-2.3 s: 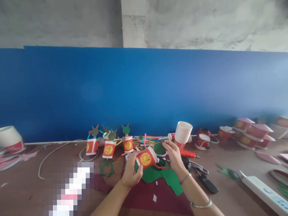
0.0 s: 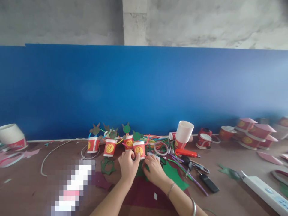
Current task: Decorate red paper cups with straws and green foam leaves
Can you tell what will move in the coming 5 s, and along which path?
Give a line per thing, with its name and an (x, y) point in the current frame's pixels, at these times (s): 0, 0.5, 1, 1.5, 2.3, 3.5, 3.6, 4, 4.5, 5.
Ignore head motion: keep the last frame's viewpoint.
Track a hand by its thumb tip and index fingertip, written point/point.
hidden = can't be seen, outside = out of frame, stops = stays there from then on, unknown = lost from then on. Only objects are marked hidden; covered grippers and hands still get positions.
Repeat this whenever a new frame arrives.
thin roll of white tape: (161, 148) (161, 148) (161, 148) (161, 148) (161, 148) (160, 147) (160, 145) (154, 148) (152, 148) (151, 149)
small green foam leaf: hidden hidden hidden (145, 167) (145, 157) hidden hidden hidden hidden hidden
left hand: (137, 154)/(135, 159) (138, 155)/(138, 165) (142, 157)/(142, 166) (136, 153)/(137, 161) (144, 161)/(147, 157) (141, 158)/(146, 155) (142, 158)/(146, 153) (145, 161)/(148, 149) (145, 159)/(148, 155) (144, 159)/(146, 160)
right hand: (145, 167)/(143, 167) (146, 169)/(143, 167) (146, 169)/(141, 163) (145, 169)/(142, 167) (148, 158)/(146, 161) (161, 152)/(159, 154) (159, 149)/(158, 151) (151, 154)/(150, 155) (151, 157)/(148, 156) (150, 158)/(146, 157)

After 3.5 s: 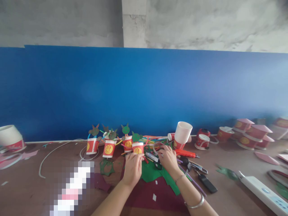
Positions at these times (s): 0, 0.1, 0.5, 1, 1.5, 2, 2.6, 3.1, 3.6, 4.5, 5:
thin roll of white tape: (159, 148) (158, 146) (153, 149) (151, 149) (150, 150) (150, 152) (152, 155) (160, 149) (162, 152) stops
left hand: (140, 159)/(145, 156) (141, 159)/(145, 154) (144, 161)/(147, 150) (143, 160)/(147, 156) (143, 160)/(145, 160) (144, 160)/(145, 161) (142, 159)/(144, 163) (141, 154)/(143, 154) (143, 155)/(145, 156) (141, 154)/(143, 153) (143, 156)/(146, 156)
right hand: (160, 153)/(158, 155) (158, 150)/(157, 152) (150, 155)/(149, 156) (149, 158)/(147, 156) (149, 159)/(145, 158) (149, 160)/(146, 159) (146, 159)/(146, 163) (158, 151)/(156, 151) (147, 154)/(148, 157) stops

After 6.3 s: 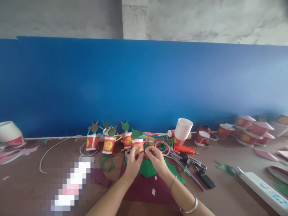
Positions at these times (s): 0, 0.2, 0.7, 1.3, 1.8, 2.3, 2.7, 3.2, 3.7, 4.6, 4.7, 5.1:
white glue stick: (152, 155) (152, 155) (152, 155) (152, 155) (152, 155) (152, 155) (150, 152) (151, 150) (150, 155) (153, 153) (152, 156) (152, 166)
small green foam leaf: (144, 151) (144, 151) (143, 153) (143, 153) (143, 152) (143, 152) (140, 153) (138, 152) (140, 152) (141, 152) (144, 152) (147, 152)
left hand: (143, 153)/(143, 149) (143, 152)/(144, 154) (142, 152)/(142, 154) (142, 153)/(143, 155) (143, 153)/(144, 156) (143, 153)/(144, 156) (140, 153)/(142, 156) (140, 153)/(140, 155) (140, 151)/(140, 153) (141, 152)/(142, 155) (141, 153)/(142, 156) (138, 150)/(136, 149)
right hand: (145, 150)/(145, 154) (146, 149)/(145, 153) (146, 152)/(144, 153) (145, 151)/(144, 155) (146, 152)/(144, 155) (146, 152)/(144, 156) (149, 151)/(152, 158) (154, 152)/(152, 149) (150, 155)/(148, 155) (151, 150)/(152, 156) (149, 155)/(146, 151) (149, 152)/(146, 150)

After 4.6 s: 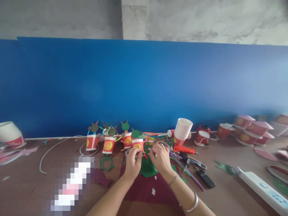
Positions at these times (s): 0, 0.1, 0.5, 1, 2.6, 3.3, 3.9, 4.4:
red paper cup with green foam head and pink straws: (138, 145) (138, 145) (138, 147) (136, 147) hidden (145, 151) (146, 153) (154, 163)
white glue stick: (153, 153) (152, 156) (152, 166) (149, 154) stops
small green foam leaf: (141, 152) (144, 152) (147, 152) hidden hidden (150, 130) (153, 132) hidden
left hand: (141, 152)/(142, 155) (141, 153)/(142, 156) (138, 150)/(136, 149) (140, 151)/(132, 145) unknown
right hand: (151, 150)/(152, 156) (149, 154)/(146, 151) (149, 152)/(146, 150) (146, 154)/(145, 154) unknown

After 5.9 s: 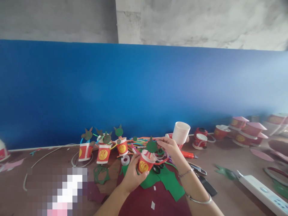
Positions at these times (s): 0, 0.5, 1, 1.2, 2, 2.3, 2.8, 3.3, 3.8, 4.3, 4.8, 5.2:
red paper cup with green foam head and pink straws: (146, 163) (146, 163) (146, 163) (146, 163) (137, 155) (140, 153) (139, 157) (132, 160) (128, 170) (130, 168) stops
small green foam leaf: (151, 139) (151, 139) (150, 139) (151, 139) (134, 131) (134, 131) (135, 132) hidden hidden hidden hidden hidden
left hand: (146, 171)/(145, 157) (146, 171)/(145, 157) (147, 171)/(145, 158) (147, 172)/(145, 158) (140, 160)/(134, 151) (140, 161)/(137, 152) (126, 153)/(126, 152) (123, 153)/(126, 157) (122, 160)/(122, 165) (125, 169)/(125, 177) (138, 175)/(143, 164) (140, 174)/(141, 165)
right hand: (156, 141)/(155, 141) (157, 141)/(155, 141) (155, 144)/(154, 140) (156, 144)/(154, 137) (148, 147)/(147, 144) (137, 158)/(136, 154) (137, 160)/(136, 152) (133, 163)/(135, 163) (139, 187)/(137, 181) (141, 170)/(139, 175) (141, 170)/(142, 181) (157, 157)/(155, 156)

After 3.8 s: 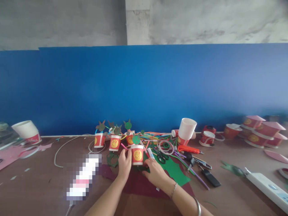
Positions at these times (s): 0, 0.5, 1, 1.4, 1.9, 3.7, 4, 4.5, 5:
left hand: (131, 149)/(131, 153) (134, 156)/(134, 162) (145, 162)/(150, 153) (147, 160)/(148, 154) (154, 152)/(155, 149) (153, 153)/(155, 155) unknown
right hand: (145, 173)/(144, 168) (148, 158)/(146, 163) (148, 158)/(149, 167) (162, 149)/(160, 148) (161, 149)/(159, 150) (160, 147)/(159, 150) (160, 148)/(157, 149) (156, 153)/(156, 155) (156, 158)/(153, 160)

